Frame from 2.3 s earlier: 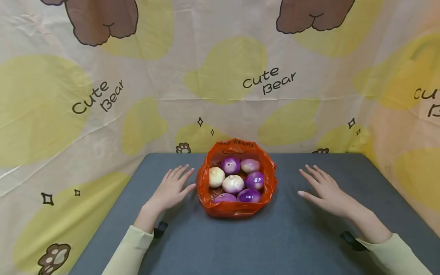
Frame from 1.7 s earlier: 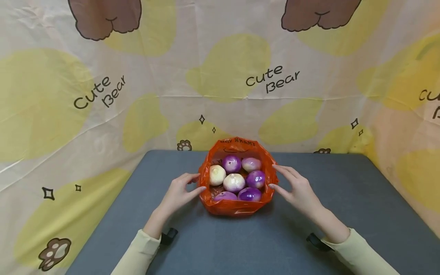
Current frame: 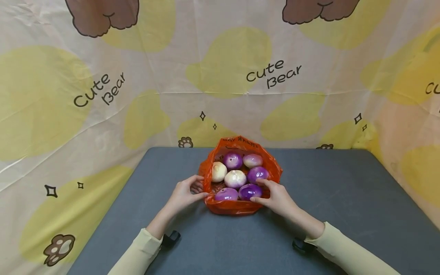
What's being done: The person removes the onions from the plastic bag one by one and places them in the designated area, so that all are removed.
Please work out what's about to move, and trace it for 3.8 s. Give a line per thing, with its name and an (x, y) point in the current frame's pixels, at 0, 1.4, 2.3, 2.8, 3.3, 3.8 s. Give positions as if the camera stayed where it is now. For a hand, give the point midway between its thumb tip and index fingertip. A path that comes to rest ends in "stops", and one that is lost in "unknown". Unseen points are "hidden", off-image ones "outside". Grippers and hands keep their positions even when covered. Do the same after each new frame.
dark purple onion: (250, 192) (250, 192) (260, 187) (271, 184) (283, 180) (296, 178)
right hand: (251, 190) (248, 191) (259, 187) (269, 183) (282, 180) (295, 177)

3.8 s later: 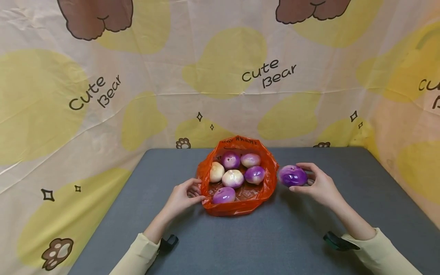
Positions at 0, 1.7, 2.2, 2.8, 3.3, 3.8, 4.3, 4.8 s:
right hand: (292, 176) (299, 173) (297, 174) (295, 174) (298, 171) (295, 165) (277, 166) (256, 174)

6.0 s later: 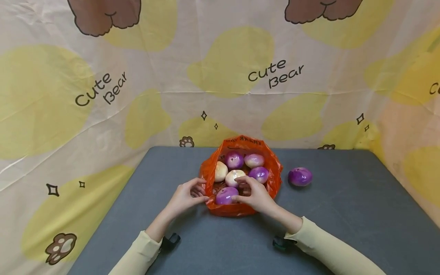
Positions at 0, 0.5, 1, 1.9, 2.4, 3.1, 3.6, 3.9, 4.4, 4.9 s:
light purple onion: (227, 196) (227, 197) (227, 198) (228, 196) (238, 189) (259, 181) (276, 175) (289, 170) (305, 166) (319, 168)
right hand: (231, 189) (228, 194) (226, 196) (225, 195) (235, 188) (257, 181) (275, 174) (288, 169) (307, 164) (321, 166)

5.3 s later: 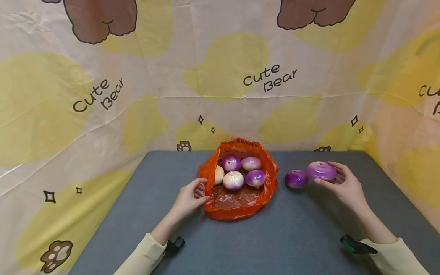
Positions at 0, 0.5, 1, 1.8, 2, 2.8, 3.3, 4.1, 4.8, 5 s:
light purple onion: (321, 172) (326, 176) (325, 180) (321, 182) stops
right hand: (323, 170) (327, 175) (325, 179) (321, 180) (321, 180) (328, 178) (328, 168) (296, 162) (265, 161) (258, 163)

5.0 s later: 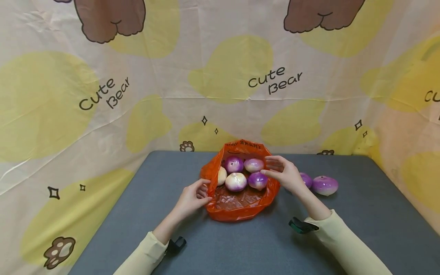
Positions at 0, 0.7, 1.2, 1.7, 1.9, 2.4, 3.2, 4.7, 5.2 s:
dark purple onion: (258, 180) (258, 180) (258, 181) (256, 183) (256, 183) (255, 184) (253, 185) (260, 182) (272, 180)
right hand: (262, 165) (259, 171) (258, 174) (257, 177) (256, 178) (253, 182) (251, 184) (257, 181) (269, 179)

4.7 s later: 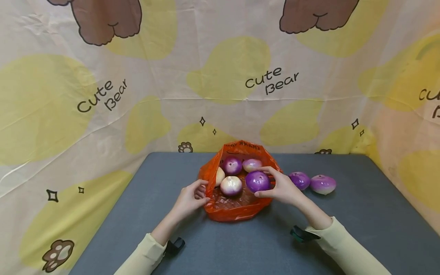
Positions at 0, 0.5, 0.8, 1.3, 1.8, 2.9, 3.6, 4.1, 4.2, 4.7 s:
dark purple onion: (258, 182) (270, 180) (280, 179) (299, 177) (321, 176) (355, 180) (351, 186) stops
right hand: (255, 181) (267, 179) (277, 178) (297, 176) (318, 175) (353, 179) (350, 184) stops

